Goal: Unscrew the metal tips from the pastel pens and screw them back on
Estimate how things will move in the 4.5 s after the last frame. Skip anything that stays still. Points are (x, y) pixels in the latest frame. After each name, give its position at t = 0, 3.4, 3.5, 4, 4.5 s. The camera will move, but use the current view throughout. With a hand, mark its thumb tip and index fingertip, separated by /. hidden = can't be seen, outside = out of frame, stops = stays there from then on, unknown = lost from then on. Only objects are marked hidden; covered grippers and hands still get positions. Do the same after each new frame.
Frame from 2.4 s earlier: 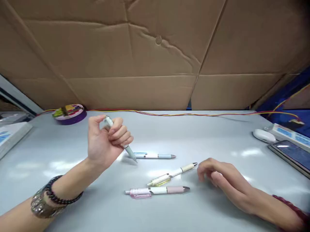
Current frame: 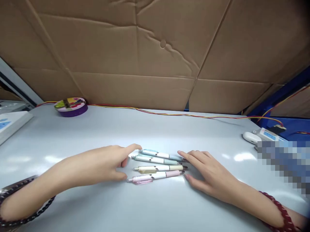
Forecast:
green and white pen: (156, 160) (155, 146) stops
blue and white pen: (161, 155) (161, 136) stops
yellow and white pen: (160, 168) (162, 153) stops
pink and white pen: (156, 176) (158, 158) stops
right hand: (188, 174)/(177, 154) (161, 84)/(162, 79) (160, 85)/(161, 81) (151, 84)/(151, 81) (164, 75)/(165, 72)

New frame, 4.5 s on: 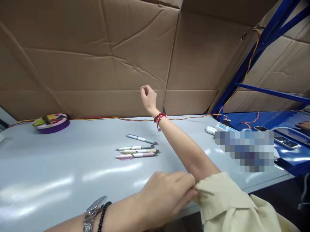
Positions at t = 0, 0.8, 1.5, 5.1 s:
yellow and white pen: (140, 151) (142, 149) (144, 148) (135, 164)
left hand: (192, 189)/(187, 195) (126, 156)/(132, 153) (129, 160)/(130, 157) (130, 169)/(126, 178)
right hand: (138, 90)/(139, 87) (158, 153)/(158, 153) (159, 154)/(160, 158) (154, 154)/(158, 160)

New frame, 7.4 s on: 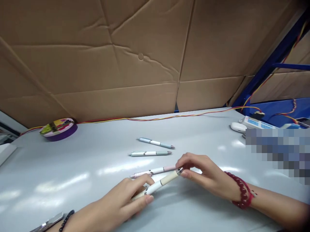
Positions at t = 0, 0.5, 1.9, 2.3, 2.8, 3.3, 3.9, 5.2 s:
yellow and white pen: (155, 187) (156, 189) (146, 186) (149, 183) (148, 182) (148, 181) (152, 181) (152, 181)
pink and white pen: (155, 171) (155, 171) (166, 179) (161, 194) (156, 187) (153, 187) (154, 186) (154, 189)
left hand: (154, 196)/(154, 195) (151, 196)/(151, 199) (145, 194)/(151, 192) (147, 198)/(155, 203) (144, 197)/(151, 198) (148, 193)/(149, 189) (147, 190)/(149, 191) (151, 190)/(162, 184)
right hand: (181, 168)/(177, 170) (187, 150)/(201, 163) (198, 168)/(209, 183) (187, 177)/(202, 190) (185, 190)/(182, 185) (184, 188)/(183, 185) (181, 188)/(178, 180) (180, 188)/(181, 193)

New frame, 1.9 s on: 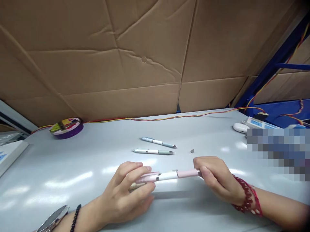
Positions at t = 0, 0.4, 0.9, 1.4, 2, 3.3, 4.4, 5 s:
yellow and white pen: (148, 181) (151, 179) (150, 178) (151, 177) (154, 177) (154, 177) (158, 182) (159, 186)
pink and white pen: (167, 175) (162, 189) (158, 182) (155, 182) (156, 182) (156, 185) (149, 183) (149, 184)
left hand: (147, 189)/(153, 187) (149, 193)/(157, 197) (147, 191)/(153, 193) (150, 188)/(151, 184) (149, 185)/(151, 186) (153, 186)/(164, 181) (152, 184)/(165, 179) (149, 184)/(165, 181)
right hand: (198, 165)/(208, 179) (188, 174)/(202, 186) (185, 186)/(183, 182) (185, 184)/(184, 182) (182, 184)/(179, 177) (181, 184)/(181, 189) (177, 184)/(171, 182) (175, 189)/(169, 187)

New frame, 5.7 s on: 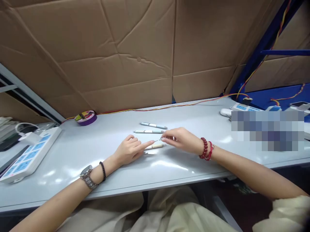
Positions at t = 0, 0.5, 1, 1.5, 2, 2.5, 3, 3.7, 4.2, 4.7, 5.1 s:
pink and white pen: (143, 145) (145, 147) (144, 146) (143, 146) (143, 147) (145, 145) (147, 146) (148, 149) (148, 149) stops
left hand: (142, 146)/(153, 142) (145, 148)/(155, 144) (145, 146)/(154, 142) (145, 147)/(155, 143) (144, 145)/(155, 142) (148, 138)/(156, 140) (147, 143)/(158, 139) (146, 144)/(157, 142) (146, 144)/(157, 142) (144, 140)/(155, 140) (146, 140)/(156, 143)
right hand: (162, 141)/(163, 140) (161, 141)/(164, 147) (162, 141)/(162, 146) (162, 140)/(162, 145) (162, 140)/(162, 144) (164, 136)/(168, 142) (164, 138)/(167, 144) (161, 145)/(159, 146) (164, 144)/(162, 146) (163, 140)/(168, 146) (159, 142)/(160, 146)

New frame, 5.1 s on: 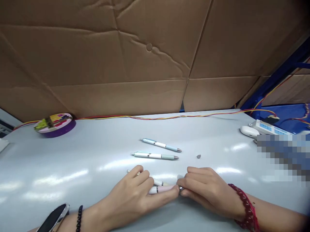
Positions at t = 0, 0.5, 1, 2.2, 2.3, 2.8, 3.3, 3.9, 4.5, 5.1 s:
green and white pen: (155, 156) (155, 156) (155, 156) (155, 156) (154, 156) (188, 137) (176, 162) (158, 197) (158, 205) (159, 206)
yellow and white pen: (153, 182) (156, 183) (157, 187) (157, 193) (156, 194) (149, 178) (150, 181) stops
pink and white pen: (153, 190) (152, 190) (154, 197) (151, 176) (151, 177) (149, 171) (149, 166) stops
metal cone pen tip: (181, 188) (194, 162) (191, 171) hidden hidden (200, 178) (200, 178) (200, 178) hidden hidden
left hand: (159, 185)/(176, 188) (159, 187)/(175, 188) (166, 195)/(179, 200) (168, 211)/(167, 177) (171, 217)/(170, 190) (158, 184)/(160, 186) (176, 231)/(170, 231) (158, 202)/(163, 199) (160, 203)/(163, 210) (161, 204)/(162, 211)
right hand: (183, 192)/(179, 190) (196, 164)/(202, 173) (193, 168)/(198, 171) (178, 160)/(172, 156) (176, 160)/(172, 159) (213, 132)/(215, 143) outside (188, 192)/(192, 205) (193, 216)/(195, 207) (195, 218)/(196, 209)

